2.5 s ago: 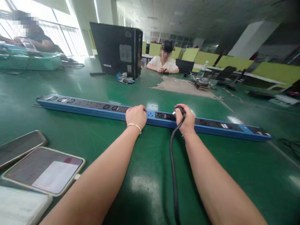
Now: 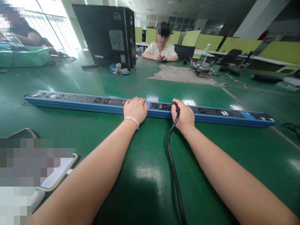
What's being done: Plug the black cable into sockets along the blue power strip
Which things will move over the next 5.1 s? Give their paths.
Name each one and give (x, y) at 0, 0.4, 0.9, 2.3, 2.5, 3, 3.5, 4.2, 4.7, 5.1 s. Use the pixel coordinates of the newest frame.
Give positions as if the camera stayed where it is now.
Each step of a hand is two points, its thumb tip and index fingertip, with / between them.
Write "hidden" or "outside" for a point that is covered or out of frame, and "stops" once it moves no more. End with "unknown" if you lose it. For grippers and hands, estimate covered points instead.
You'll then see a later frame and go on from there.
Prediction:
black power plug with cable: (176, 107) (177, 108) (177, 108) (216, 109) (216, 110) (217, 111) (218, 112) (219, 112) (218, 112) (231, 108)
right hand: (174, 106)/(172, 101) (173, 105)/(174, 102) (174, 104)/(173, 103) (220, 104)/(213, 106) (219, 105)/(213, 106) (214, 109)/(210, 107) (213, 111)/(212, 106) (214, 110)/(212, 106) (214, 110)/(212, 106) (240, 105)/(230, 103)

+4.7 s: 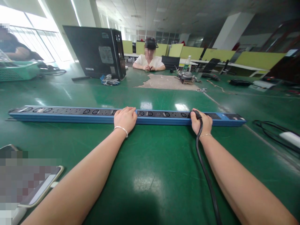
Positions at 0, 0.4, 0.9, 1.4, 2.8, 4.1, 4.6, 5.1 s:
black power plug with cable: (196, 114) (206, 110) (227, 114) (222, 114) (221, 114) (227, 115) (227, 115) (234, 111)
right hand: (193, 113)/(192, 110) (212, 108)/(205, 106) (231, 112)/(228, 115) (224, 112)/(223, 113) (217, 115)/(219, 113) (226, 114)/(225, 113) (226, 116)/(225, 114) (237, 111)/(231, 112)

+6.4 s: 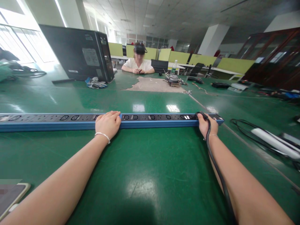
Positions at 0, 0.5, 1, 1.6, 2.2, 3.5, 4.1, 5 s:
black power plug with cable: (201, 115) (202, 117) (202, 116) (189, 113) (180, 114) (178, 116) (178, 117) (162, 116)
right hand: (199, 115)/(200, 114) (199, 116)/(200, 114) (201, 115)/(200, 114) (191, 111)/(190, 108) (180, 113)/(179, 110) (179, 118)/(179, 113) (179, 117)/(179, 112) (164, 115)/(162, 112)

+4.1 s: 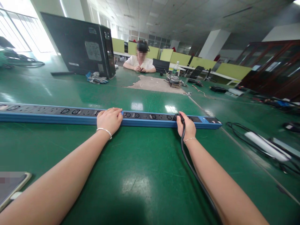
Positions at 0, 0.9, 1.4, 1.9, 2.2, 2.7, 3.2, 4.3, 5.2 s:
black power plug with cable: (178, 117) (163, 115) (148, 110) (146, 111) (148, 112) (146, 116) (146, 116) (148, 117) (120, 99)
left hand: (120, 113)/(123, 111) (120, 113)/(123, 112) (121, 113)/(124, 112) (121, 113)/(124, 112) (120, 112)/(123, 112) (112, 113)/(116, 105) (132, 117)/(135, 108) (147, 118)/(148, 114) (123, 102)/(120, 95)
right hand: (179, 117)/(179, 112) (165, 114)/(163, 111) (146, 110)/(146, 109) (144, 110)/(146, 108) (146, 111)/(147, 109) (144, 118)/(146, 110) (145, 120)/(145, 110) (155, 118)/(150, 114) (154, 117)/(150, 114)

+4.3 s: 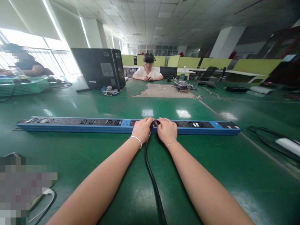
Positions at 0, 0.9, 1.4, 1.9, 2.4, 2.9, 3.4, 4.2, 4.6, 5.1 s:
black power plug with cable: (154, 124) (127, 108) (121, 117) (122, 118) (124, 120) (125, 122) (125, 122) (104, 108) (95, 117) (96, 117)
left hand: (153, 124)/(154, 121) (129, 111)/(127, 105) (124, 119)/(124, 114) (125, 120)/(125, 115) (125, 122)/(125, 118) (128, 125)/(125, 121) (128, 124)/(126, 121) (106, 111)/(102, 106) (98, 119)/(95, 114) (99, 119)/(98, 115)

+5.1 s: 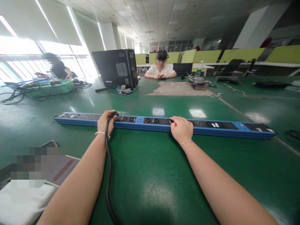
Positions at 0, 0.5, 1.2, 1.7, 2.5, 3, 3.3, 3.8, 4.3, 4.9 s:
black power plug with cable: (113, 114) (115, 116) (114, 117) (115, 116) (116, 117) (115, 116) (115, 117) (116, 118) (123, 108) (137, 118)
left hand: (116, 116)/(115, 112) (118, 117)/(117, 113) (115, 119)/(113, 115) (114, 116)/(116, 116) (117, 117)/(117, 116) (117, 116)/(116, 116) (118, 117)/(117, 116) (118, 116)/(117, 117) (123, 106)/(122, 106) (140, 116)/(137, 117)

